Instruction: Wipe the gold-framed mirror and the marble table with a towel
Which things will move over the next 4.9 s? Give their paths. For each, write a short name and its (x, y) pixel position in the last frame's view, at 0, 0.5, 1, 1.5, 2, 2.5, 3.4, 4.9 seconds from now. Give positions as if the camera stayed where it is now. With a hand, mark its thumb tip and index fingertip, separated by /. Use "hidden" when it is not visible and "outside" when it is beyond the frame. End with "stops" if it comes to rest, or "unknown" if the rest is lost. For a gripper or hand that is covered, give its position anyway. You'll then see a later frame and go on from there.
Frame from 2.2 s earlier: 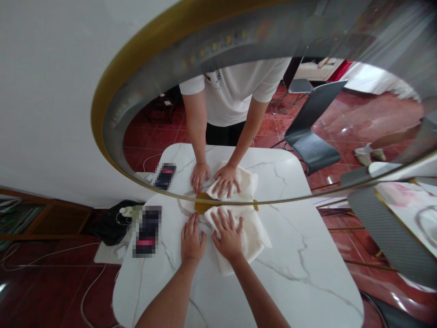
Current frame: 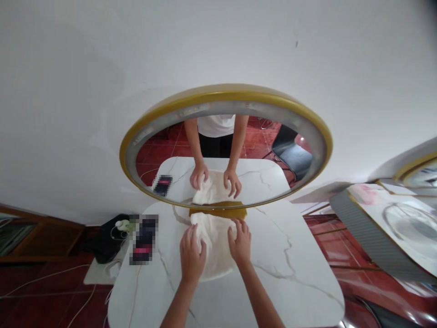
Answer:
white towel: (213, 244) (199, 246) (196, 246) (197, 240) (198, 240) (198, 244) (201, 243) (243, 251)
left hand: (201, 239)/(197, 224) (202, 230)/(203, 213) (202, 231)/(208, 214) (200, 222)/(200, 210) (201, 222)/(199, 210) (203, 227)/(202, 212) (205, 226)/(200, 212) (199, 232)/(200, 217)

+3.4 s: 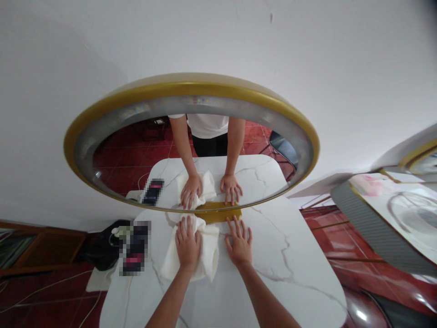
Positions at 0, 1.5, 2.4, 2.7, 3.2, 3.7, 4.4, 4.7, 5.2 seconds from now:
white towel: (193, 250) (236, 256) (232, 248) (233, 248) (233, 248) (256, 247) (256, 243) (257, 252) (254, 243)
left hand: (197, 231)/(190, 217) (192, 237)/(192, 222) stops
right hand: (230, 236)/(229, 219) (213, 245)/(222, 223) (214, 239)/(214, 219) unknown

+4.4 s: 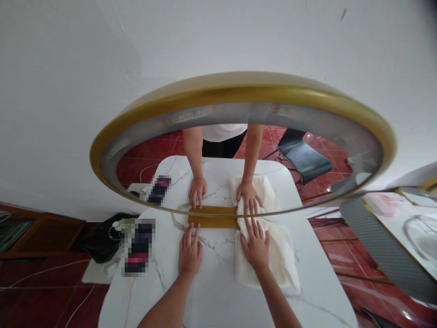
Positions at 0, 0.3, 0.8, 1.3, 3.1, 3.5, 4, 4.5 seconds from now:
white towel: (266, 255) (267, 265) (264, 255) (258, 279) (299, 279) hidden (317, 187) (345, 195)
left hand: (197, 241)/(199, 225) (197, 241)/(199, 225) (197, 241)/(199, 225) (197, 241)/(199, 225) (75, 155)/(89, 97) (136, 82)/(161, 123) (128, 78)/(157, 121) (129, 79)/(161, 119)
right hand: (244, 235)/(247, 218) (244, 246)/(247, 229) (248, 234)/(251, 219) (230, 263)/(233, 242) (296, 275)/(322, 255) unknown

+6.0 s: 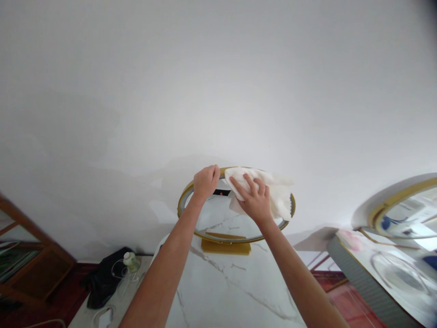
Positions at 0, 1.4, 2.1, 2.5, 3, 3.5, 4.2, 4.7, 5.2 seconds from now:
white towel: (258, 193) (268, 199) (246, 195) (221, 203) (220, 200) (217, 211) (219, 218) (219, 217) (221, 229)
left hand: (217, 168)/(217, 175) (218, 167)/(218, 175) (179, 197)/(185, 193) (178, 197)/(184, 194) (177, 199)/(183, 194) (177, 199)/(182, 194) (177, 199)/(182, 194) (177, 203)/(181, 198) unknown
right hand: (241, 194)/(233, 180) (255, 192)/(258, 179) (225, 195)/(220, 181) (205, 209)/(191, 199) (204, 203)/(192, 191) (200, 217)/(188, 210) (200, 226)/(189, 218) (200, 222)/(189, 214) (202, 234)/(193, 227)

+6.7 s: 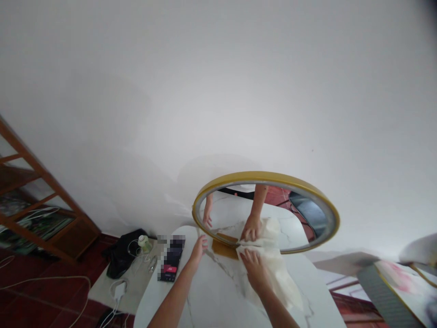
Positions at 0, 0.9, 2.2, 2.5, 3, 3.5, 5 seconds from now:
white towel: (269, 273) (255, 272) (272, 275) (295, 298) (329, 259) (353, 238) (353, 247)
left hand: (203, 234)/(207, 234) (226, 245)/(226, 241) (235, 246)/(238, 245) (242, 251)/(246, 249) (326, 222)/(343, 205) (322, 211)/(335, 198) (326, 213)/(334, 198)
right hand: (250, 266)/(238, 252) (243, 265)/(234, 246) (258, 270)/(248, 248) (284, 282)/(275, 256) (327, 258)/(336, 243) (331, 237)/(334, 221) (330, 242)/(332, 227)

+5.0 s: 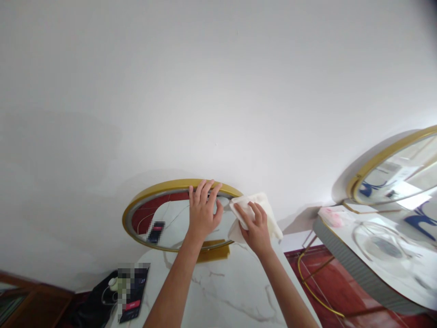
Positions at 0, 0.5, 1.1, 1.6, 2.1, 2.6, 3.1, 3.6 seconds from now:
white towel: (255, 219) (259, 227) (255, 234) (255, 240) (255, 237) (251, 250) (250, 254) (244, 259)
left hand: (218, 201)/(221, 185) (219, 201)/(221, 185) (217, 201)/(223, 183) (226, 257)/(227, 251) (221, 244)/(222, 243) (217, 243)/(221, 243) (214, 245)/(218, 245) (213, 246)/(217, 245)
right hand: (244, 220)/(237, 208) (246, 228)/(239, 215) (242, 236)/(234, 221) (246, 238)/(241, 223) (247, 237)/(243, 222) (243, 246)/(239, 232) (239, 248)/(236, 233) (236, 256)/(225, 239)

